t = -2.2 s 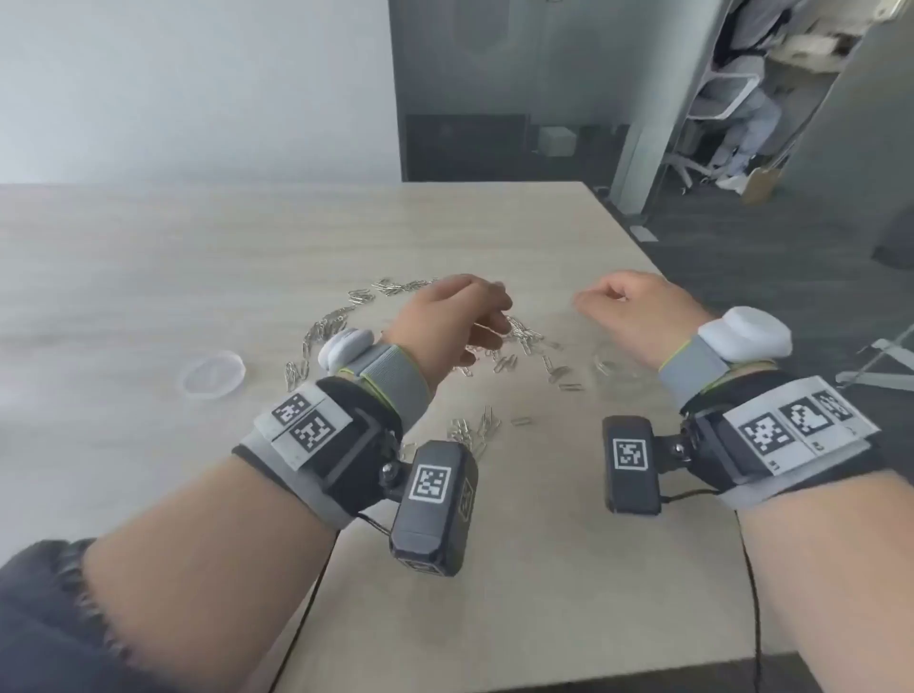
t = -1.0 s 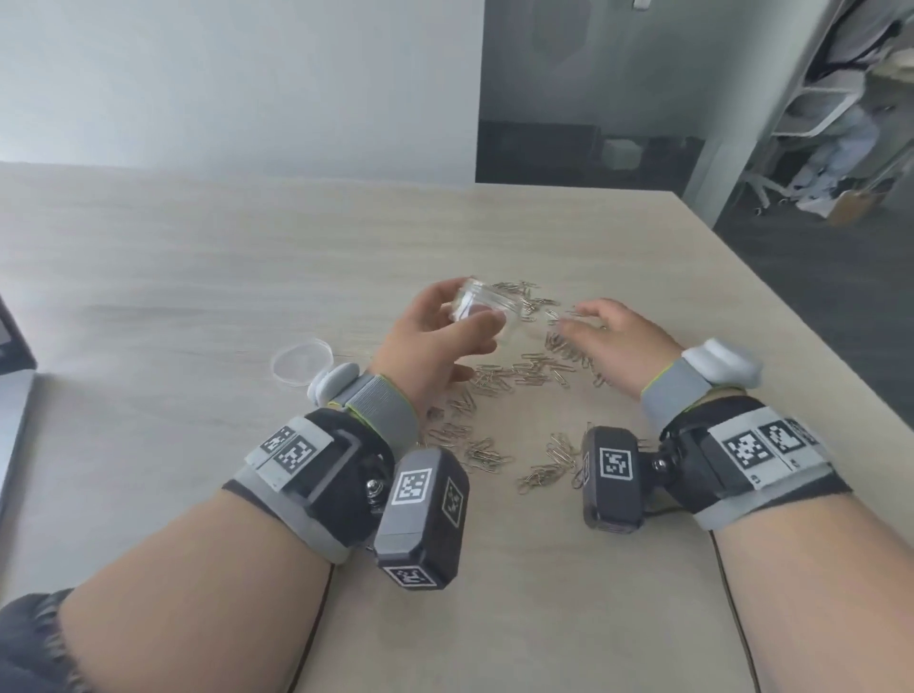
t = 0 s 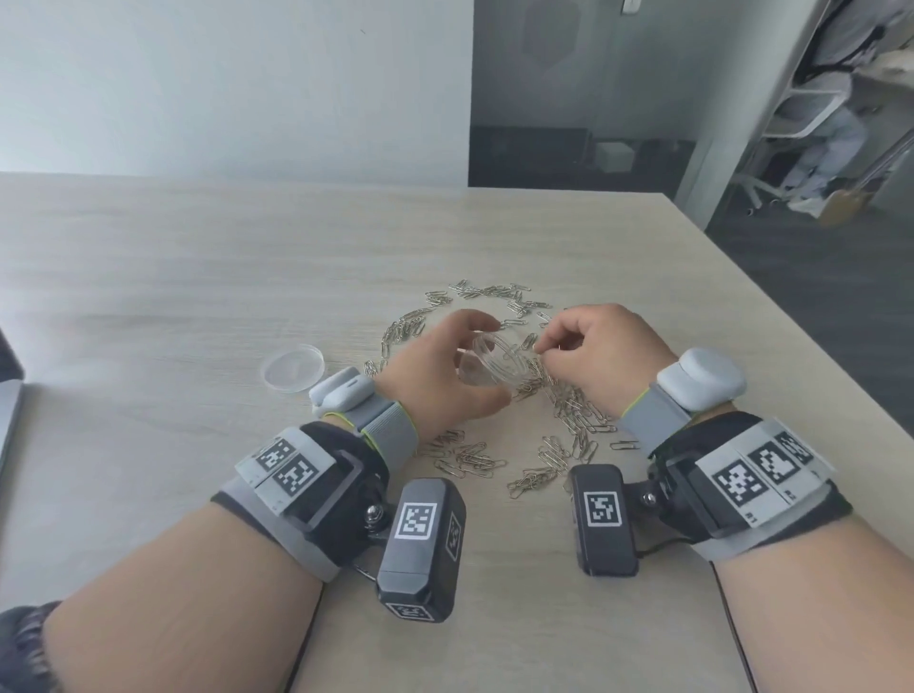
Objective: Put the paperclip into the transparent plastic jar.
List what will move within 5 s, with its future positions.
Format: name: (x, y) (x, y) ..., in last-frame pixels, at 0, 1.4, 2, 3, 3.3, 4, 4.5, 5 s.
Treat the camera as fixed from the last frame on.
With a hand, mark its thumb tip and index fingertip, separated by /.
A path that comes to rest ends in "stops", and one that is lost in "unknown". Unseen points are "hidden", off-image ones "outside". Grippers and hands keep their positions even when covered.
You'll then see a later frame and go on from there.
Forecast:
transparent plastic jar: (493, 363) (483, 350) (491, 358) (498, 349) (501, 349) (516, 369) (519, 374) (518, 365)
pile of metal paperclips: (514, 393) (511, 396) (513, 398) (520, 404) (525, 411) (515, 402) (502, 400) (512, 401)
left hand: (522, 397)/(506, 326) (514, 378)/(484, 319) (516, 396)/(498, 331) (519, 386)/(498, 324) (515, 389)/(493, 325) (521, 403)/(507, 334) (531, 416)/(518, 344) (533, 405)/(515, 338)
right hand: (547, 357)/(535, 354) (527, 384)/(515, 379) (537, 329)/(529, 325) (526, 437)/(528, 390) (524, 498)/(525, 403) (572, 400)/(555, 398) (507, 354)/(506, 347) (569, 348)/(578, 352)

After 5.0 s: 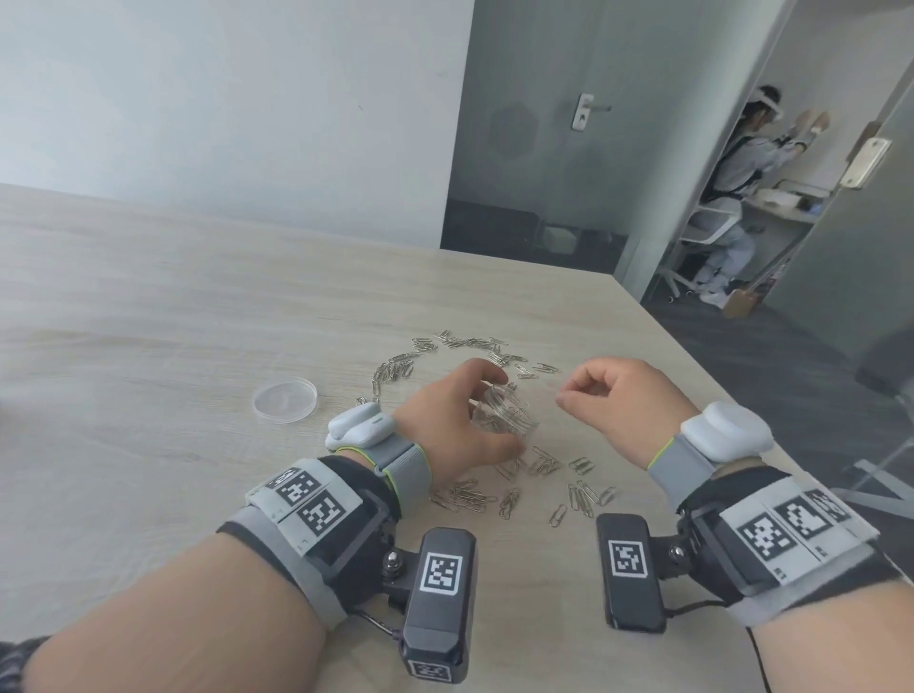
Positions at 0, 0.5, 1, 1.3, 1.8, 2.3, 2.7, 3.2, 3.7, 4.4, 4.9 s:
transparent plastic jar: (501, 410) (502, 416) (502, 418) (501, 418) (500, 423) (504, 415) (497, 411) (439, 385) (423, 361) (414, 352) (404, 340)
pile of metal paperclips: (503, 440) (503, 440) (500, 439) (498, 439) (492, 441) (483, 444) (483, 444) (483, 444) (459, 441) (469, 434) (460, 437)
left hand: (523, 444)/(507, 382) (522, 445)/(505, 387) (525, 448)/(509, 386) (526, 450)/(511, 386) (523, 458)/(521, 391) (523, 448)/(510, 384) (519, 438)/(501, 377) (464, 407)/(443, 353) (445, 377)/(419, 331) (436, 363)/(409, 322) (431, 354)/(400, 314)
right hand: (555, 394)/(561, 398) (573, 522)/(567, 452) (568, 472)/(555, 469) (568, 455)/(550, 447) (517, 419)/(503, 410) (546, 402)/(547, 405) (547, 530)/(572, 476) (515, 429)/(525, 420) (471, 421)/(492, 377) (497, 370)/(526, 345) (469, 365)/(496, 330)

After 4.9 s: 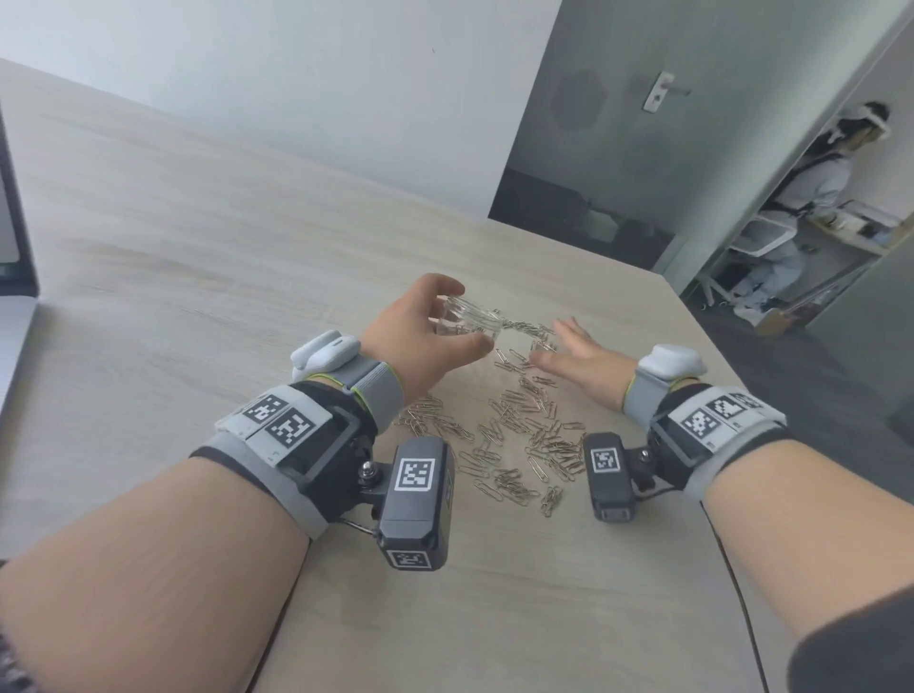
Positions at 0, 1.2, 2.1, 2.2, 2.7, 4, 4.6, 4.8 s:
transparent plastic jar: (468, 317) (439, 296) (426, 285) (424, 286) (429, 283) (440, 300) (472, 348) (491, 354)
pile of metal paperclips: (511, 426) (487, 423) (475, 432) (478, 438) (461, 430) hidden (538, 483) (552, 474)
left hand: (497, 337)/(466, 289) (461, 308)/(432, 265) (449, 293)/(417, 254) (447, 295)/(415, 255) (447, 292)/(416, 250) (458, 311)/(433, 268) (493, 358)/(466, 317) (514, 360)/(488, 321)
right hand: (527, 353)/(552, 319) (491, 339)/(514, 308) (451, 419)/(449, 359) (464, 436)/(456, 371) (380, 384)/(399, 333) (404, 476)/(395, 407) (515, 515)/(495, 415) (555, 487)/(554, 393)

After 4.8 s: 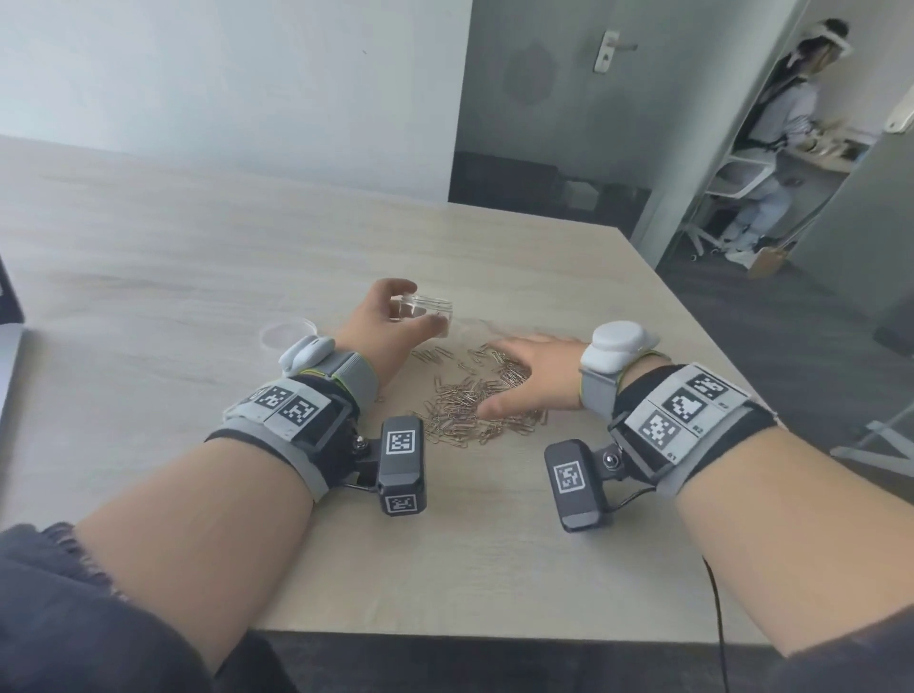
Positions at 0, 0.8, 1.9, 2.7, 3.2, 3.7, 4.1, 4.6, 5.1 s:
transparent plastic jar: (423, 313) (472, 338) (478, 350) (464, 326) (468, 332) (484, 349) (486, 356) (482, 349) (484, 343)
pile of metal paperclips: (471, 400) (485, 403) stops
left hand: (441, 314)/(417, 285) (485, 364)/(476, 309) (502, 382)/(489, 331) (486, 346)/(461, 305) (492, 350)/(471, 307) (504, 377)/(488, 326) (503, 388)/(488, 334) (504, 375)/(489, 328) (502, 368)/(487, 318)
right hand: (479, 412)/(487, 339) (504, 374)/(505, 363) (488, 340)/(489, 322) (498, 430)/(489, 373) (517, 386)/(503, 379) (510, 325)/(514, 323) (488, 332)/(487, 327) (490, 330)/(487, 324) (524, 336)/(494, 306)

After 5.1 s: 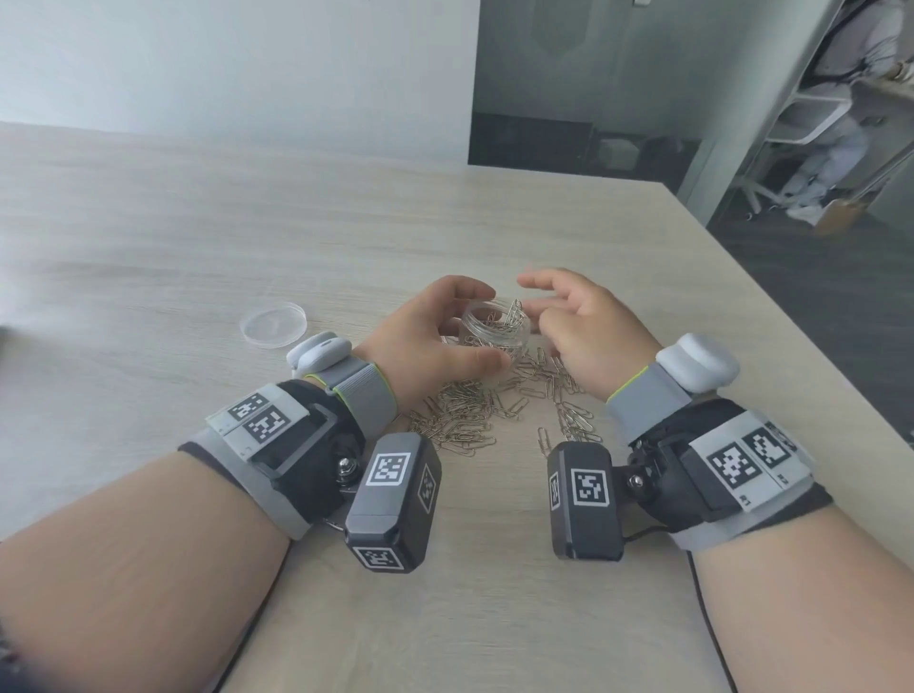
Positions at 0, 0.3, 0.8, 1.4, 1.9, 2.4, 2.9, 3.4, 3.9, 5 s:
transparent plastic jar: (494, 327) (494, 329) (467, 300) (455, 288) (479, 288) (488, 289) (449, 277) (469, 298) (484, 317) (501, 336)
pile of metal paperclips: (500, 400) (500, 400) (500, 400) (476, 387) (479, 391) (476, 398) (446, 404) (525, 412) (550, 405) (551, 405)
left hand: (516, 358)/(499, 296) (515, 365)/(498, 301) (492, 321)/(462, 275) (478, 292)/(450, 262) (498, 286)/(479, 271) (509, 290)/(488, 276) (456, 277)/(446, 272) (486, 302)/(471, 271) (507, 341)/(490, 285) (519, 368)/(505, 308)
right hand: (545, 316)/(508, 281) (531, 320)/(508, 308) (557, 304)/(535, 281) (478, 365)/(474, 313) (480, 379)/(439, 350) (467, 389)/(441, 360) (402, 458)/(404, 380) (501, 388)/(479, 384) (547, 345)/(525, 338) (533, 309)/(534, 296)

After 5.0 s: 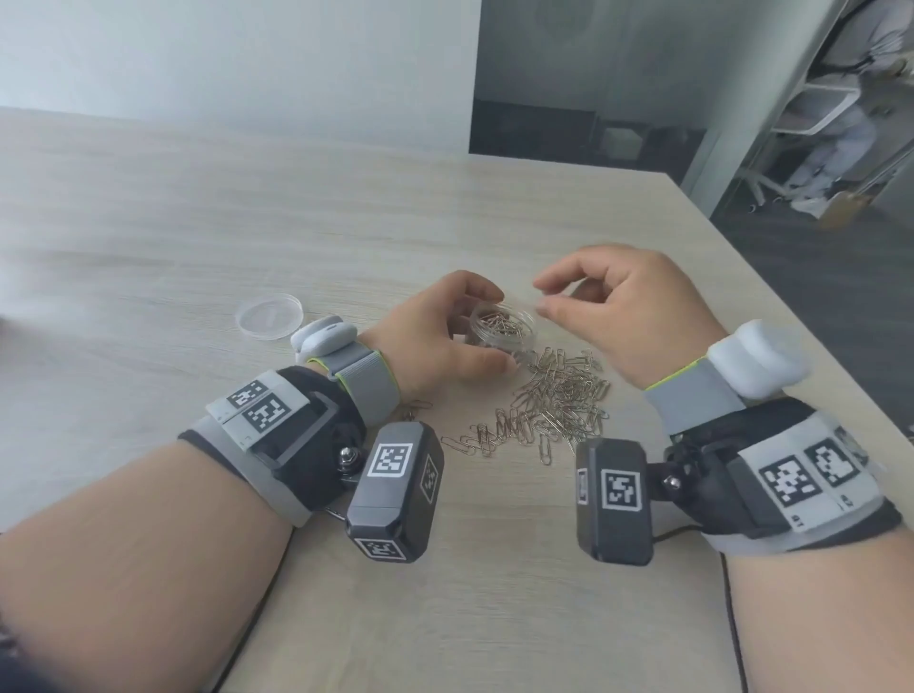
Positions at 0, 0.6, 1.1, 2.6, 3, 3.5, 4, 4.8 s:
transparent plastic jar: (500, 330) (497, 324) (501, 330) (519, 345) (484, 299) (484, 301) (487, 304) (511, 343)
pile of metal paperclips: (550, 400) (547, 405) (545, 404) (542, 412) (542, 412) (506, 404) (547, 420) (565, 424)
left hand: (518, 363)/(504, 302) (519, 354)/(498, 298) (524, 359)/(503, 300) (535, 380)/(522, 313) (510, 316)/(476, 270) (507, 313)/(476, 272) (512, 324)/(480, 276) (532, 377)/(524, 307)
right hand: (533, 303)/(535, 290) (531, 426)/(533, 373) (559, 373)/(554, 365) (526, 299)/(520, 341) (544, 341)/(557, 348) (471, 459)/(461, 371) (529, 391)/(515, 386) (519, 328)/(521, 319)

